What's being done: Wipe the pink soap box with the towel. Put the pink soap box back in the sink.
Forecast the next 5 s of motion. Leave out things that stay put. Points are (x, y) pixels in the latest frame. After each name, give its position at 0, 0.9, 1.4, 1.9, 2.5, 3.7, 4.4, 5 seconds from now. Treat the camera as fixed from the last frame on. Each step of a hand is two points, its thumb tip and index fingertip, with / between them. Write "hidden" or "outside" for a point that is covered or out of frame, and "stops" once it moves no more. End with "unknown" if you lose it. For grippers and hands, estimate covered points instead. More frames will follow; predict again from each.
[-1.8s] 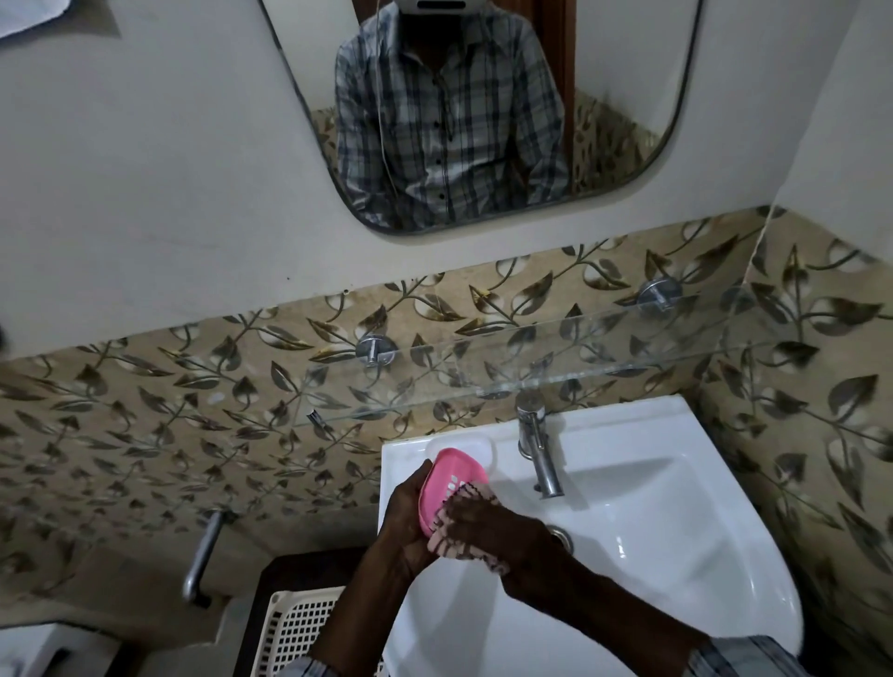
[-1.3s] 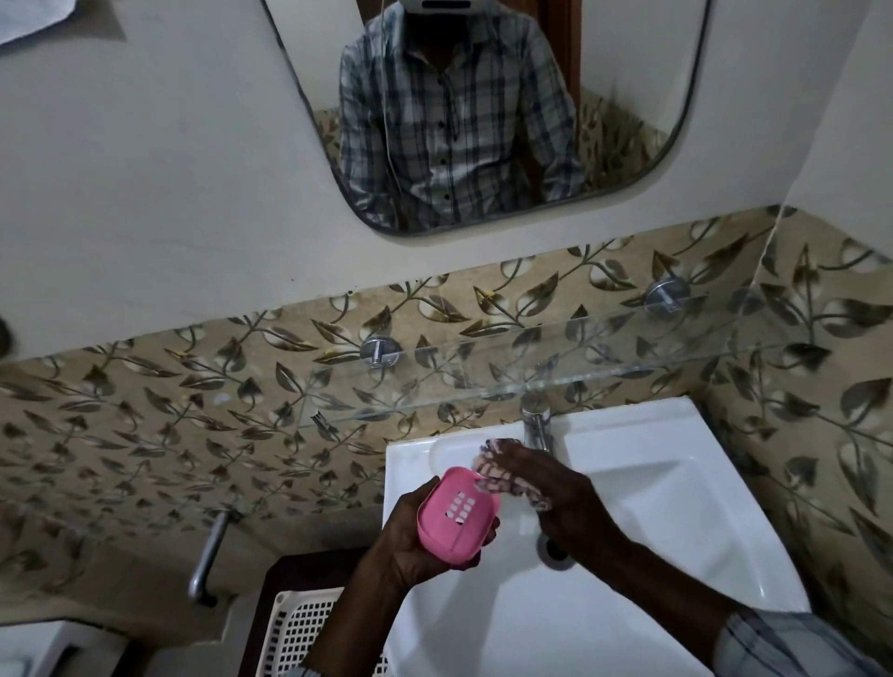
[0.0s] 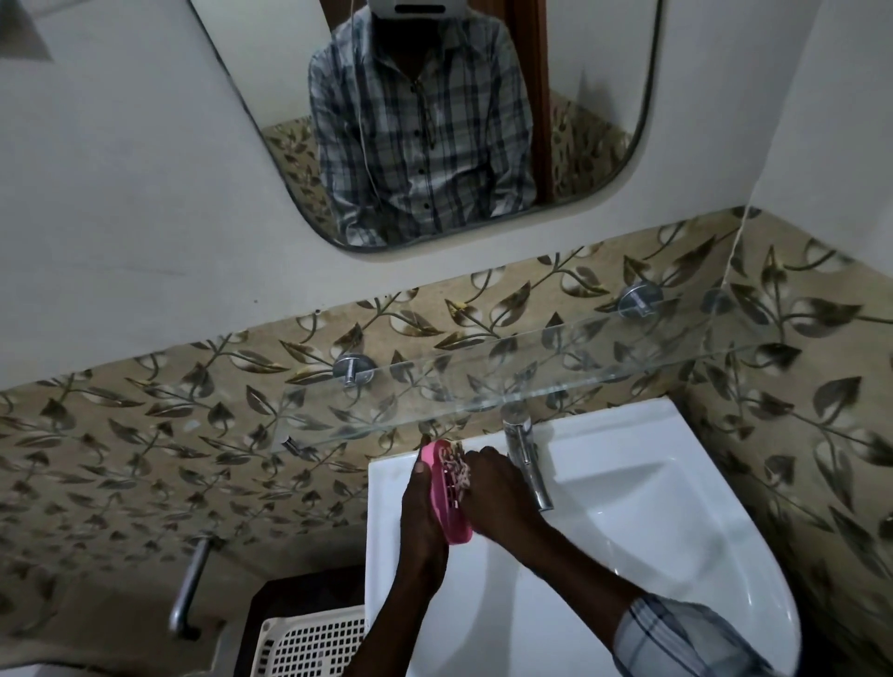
pink soap box base: (445, 493) (433, 496) (443, 510) (438, 506) (423, 519) (472, 447) (585, 438) (587, 438)
checked towel: (456, 476) (481, 481) (481, 500) (476, 479) (495, 492) (459, 479) (428, 514) (460, 502)
left hand: (426, 466)/(457, 461) (417, 472)/(444, 474) (418, 486)/(447, 483) (409, 478)/(447, 483) (409, 492)/(456, 495) (421, 467)/(460, 456) (382, 523)/(428, 504) (395, 504)/(446, 493)
right hand: (456, 482)/(458, 475) (492, 493)/(474, 471) (479, 482)/(467, 485) (501, 503)/(465, 465) (496, 481)/(485, 468) (516, 455)/(509, 435) (614, 437)/(619, 442) (608, 419)/(632, 430)

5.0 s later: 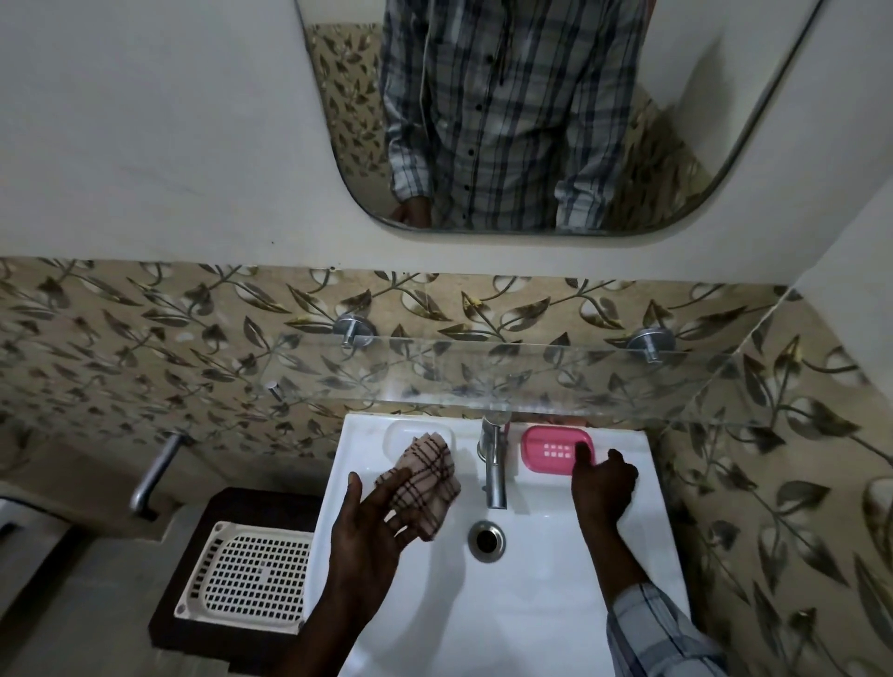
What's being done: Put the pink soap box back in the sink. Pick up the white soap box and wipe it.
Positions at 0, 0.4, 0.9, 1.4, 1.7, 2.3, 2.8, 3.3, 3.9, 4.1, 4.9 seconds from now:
white soap box lid: (414, 441) (414, 441) (414, 441) (414, 441) (417, 443) (418, 461) (413, 482) (419, 487) (415, 490) (414, 480) (422, 469)
checked towel: (423, 486) (457, 484) (451, 499) (473, 480) (470, 490) (472, 481) (472, 500) (487, 514) (490, 522) (491, 523) (427, 499)
left hand: (363, 472)/(412, 472) (382, 464)/(438, 471) (445, 498)/(408, 465) (395, 452)/(372, 447) (387, 447)/(388, 446) (404, 485)/(399, 462) (399, 507)/(398, 478) (402, 513)/(398, 482) (397, 519)/(393, 485) (390, 517)/(387, 483) (417, 463)/(414, 465)
right hand: (582, 443)/(601, 457) (479, 475)/(449, 484) (447, 509)/(452, 485) (464, 485)/(469, 465) (463, 492)/(468, 474) (465, 482)/(472, 463) (465, 501)/(469, 479) (478, 518)/(483, 496) (483, 528)/(486, 509) (484, 529)/(487, 507) (445, 518)/(432, 480)

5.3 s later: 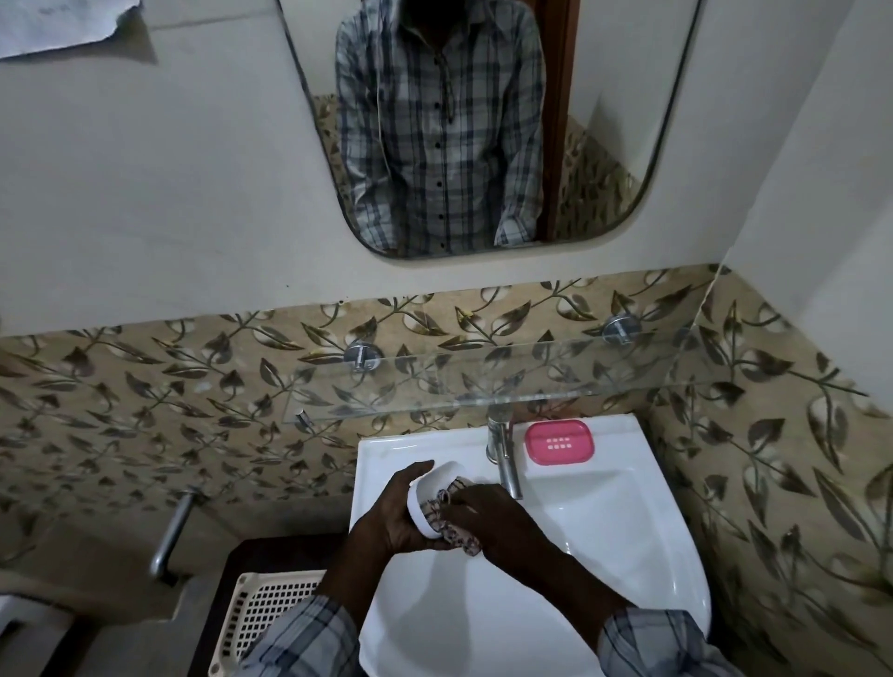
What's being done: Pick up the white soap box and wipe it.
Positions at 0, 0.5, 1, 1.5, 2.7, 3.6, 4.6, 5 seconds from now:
white soap box lid: (434, 498) (439, 509) (453, 488) (459, 490) (444, 480) (441, 477) (469, 529) (464, 537)
checked towel: (452, 516) (456, 528) (476, 517) (487, 493) (477, 479) (484, 476) (475, 482) (478, 498)
left hand: (440, 468)/(467, 498) (454, 467)/(473, 499) (443, 452)/(457, 447) (456, 474)/(456, 438) (443, 485)/(434, 448) (444, 468)/(443, 437) (478, 517)/(493, 503) (470, 501)/(474, 512)
right hand: (471, 529)/(442, 511) (473, 535)/(449, 517) (467, 500)/(454, 496) (456, 491)/(461, 464) (451, 497)/(470, 448) (475, 463)/(471, 449) (479, 492)/(468, 457) (497, 501)/(475, 467)

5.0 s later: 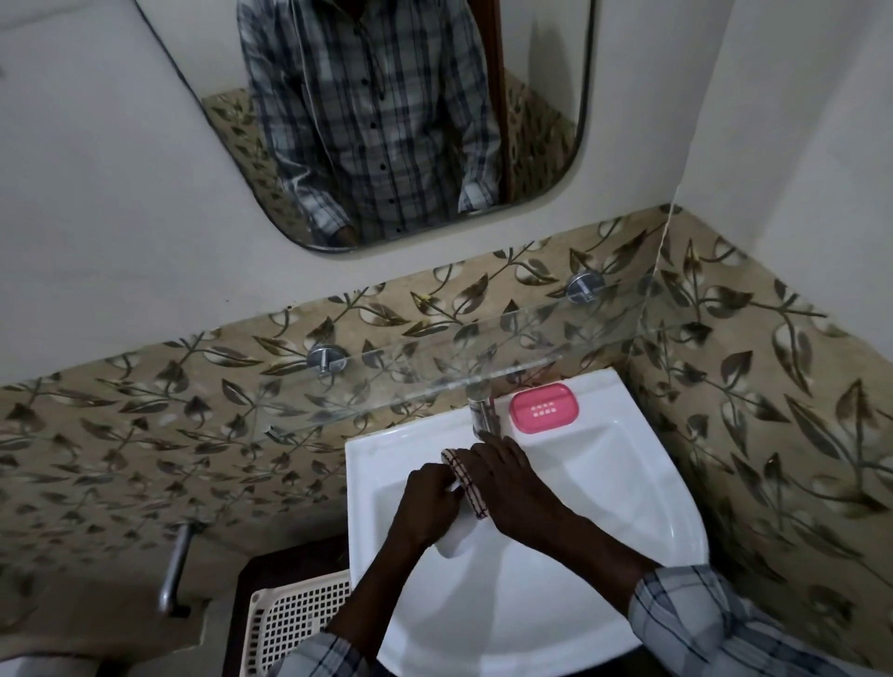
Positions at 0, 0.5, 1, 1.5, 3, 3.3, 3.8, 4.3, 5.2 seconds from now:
white soap box lid: (458, 521) (458, 513) (453, 474) (455, 472) (468, 468) (458, 464) (464, 485) (419, 485) (423, 496)
checked towel: (466, 480) (461, 473) (478, 482) (480, 492) (481, 433) (478, 515) (464, 423) (468, 489) (424, 445)
left hand: (459, 484)/(464, 494) (452, 479)/(461, 487) (440, 469)/(438, 457) (423, 457)/(436, 448) (485, 476)/(491, 477) (447, 469)/(433, 441) (474, 484)/(479, 469) (400, 504)/(398, 482) (410, 493)/(414, 485)
right hand: (485, 480)/(458, 450) (471, 470)/(453, 449) (471, 485)/(473, 486) (483, 473)/(477, 472) (464, 448)/(466, 431) (477, 447)/(447, 478) (461, 422)/(447, 422) (464, 451)/(449, 464) (441, 465)/(439, 464)

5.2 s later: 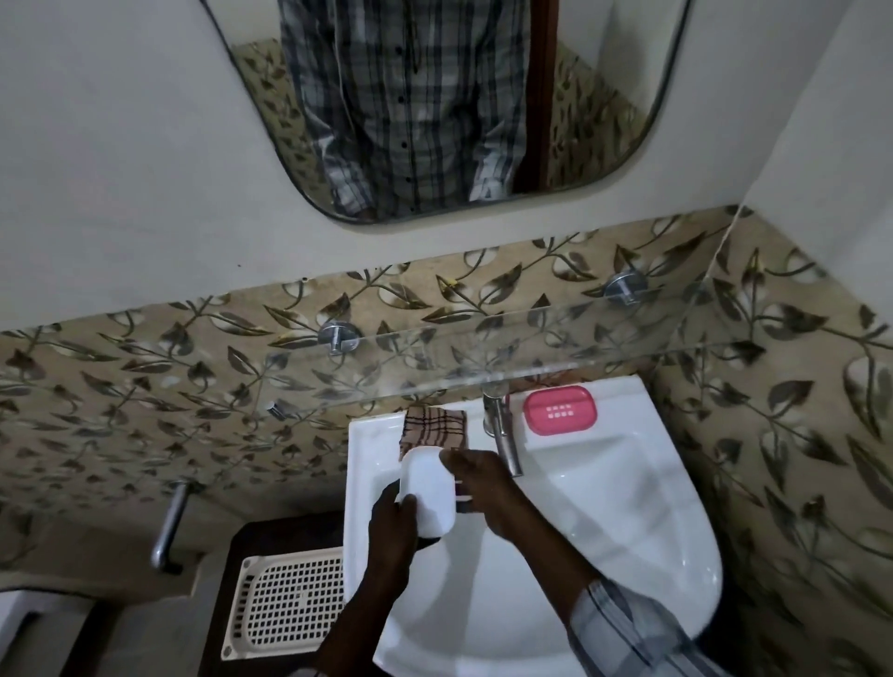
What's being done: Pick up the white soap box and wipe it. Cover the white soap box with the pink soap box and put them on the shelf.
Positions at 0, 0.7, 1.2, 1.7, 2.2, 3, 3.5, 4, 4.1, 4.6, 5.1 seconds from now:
pink soap box base: (560, 410) (561, 409) (570, 439) (496, 448) (506, 460) (507, 448) (492, 448) (496, 412) (497, 392) (485, 352) (485, 351)
white soap box lid: (427, 491) (453, 483) (439, 481) (476, 447) (481, 447) (490, 448) (480, 452) (494, 426) (496, 403) (481, 333) (481, 329)
left hand: (413, 487)/(418, 478) (425, 437)/(466, 460) (457, 463)/(458, 466) (497, 438)/(498, 420) (503, 435)/(503, 421) (514, 428)/(511, 408) (482, 418)/(491, 418) (467, 442)/(447, 426) (469, 428)/(448, 409) (456, 332)/(444, 346) (411, 345)/(430, 371)
right hand: (449, 462)/(446, 460) (558, 417)/(586, 441) (572, 447)/(587, 439) (493, 457)/(499, 427) (502, 439)/(485, 426) (517, 420)/(497, 418) (468, 485)/(500, 427) (532, 434)/(543, 399) (538, 407)/(545, 372) (520, 313)/(523, 312) (532, 315)/(540, 311)

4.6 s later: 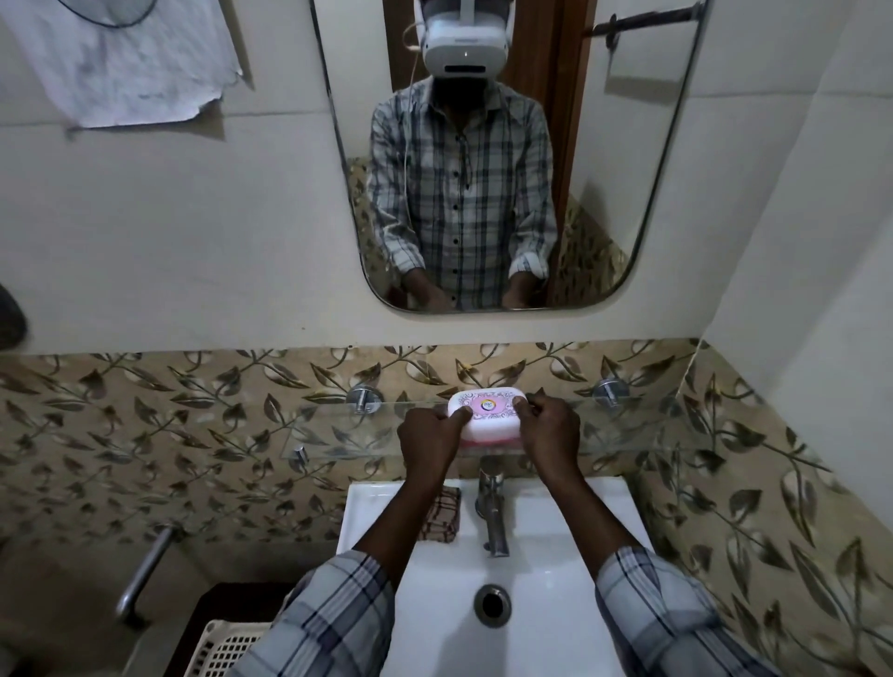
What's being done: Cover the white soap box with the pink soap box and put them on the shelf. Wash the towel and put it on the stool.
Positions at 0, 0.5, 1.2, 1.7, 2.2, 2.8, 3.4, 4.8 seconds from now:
checked towel: (440, 514) (440, 514) (430, 507) (443, 491) (439, 509) (423, 523) (442, 530) (356, 553)
left hand: (467, 407)/(455, 419) (429, 412)/(442, 436) (422, 502)/(398, 510) (447, 498)/(440, 505) (454, 524)/(458, 504) (420, 500)/(442, 519) (449, 518)/(462, 531) (290, 552)/(296, 545)
right hand: (521, 399)/(524, 399) (531, 402)/(538, 400) (483, 545)/(469, 530) (457, 496)/(455, 515) (440, 491)/(438, 511) (418, 563)/(415, 530) (449, 521)/(441, 521) (403, 541)/(390, 529)

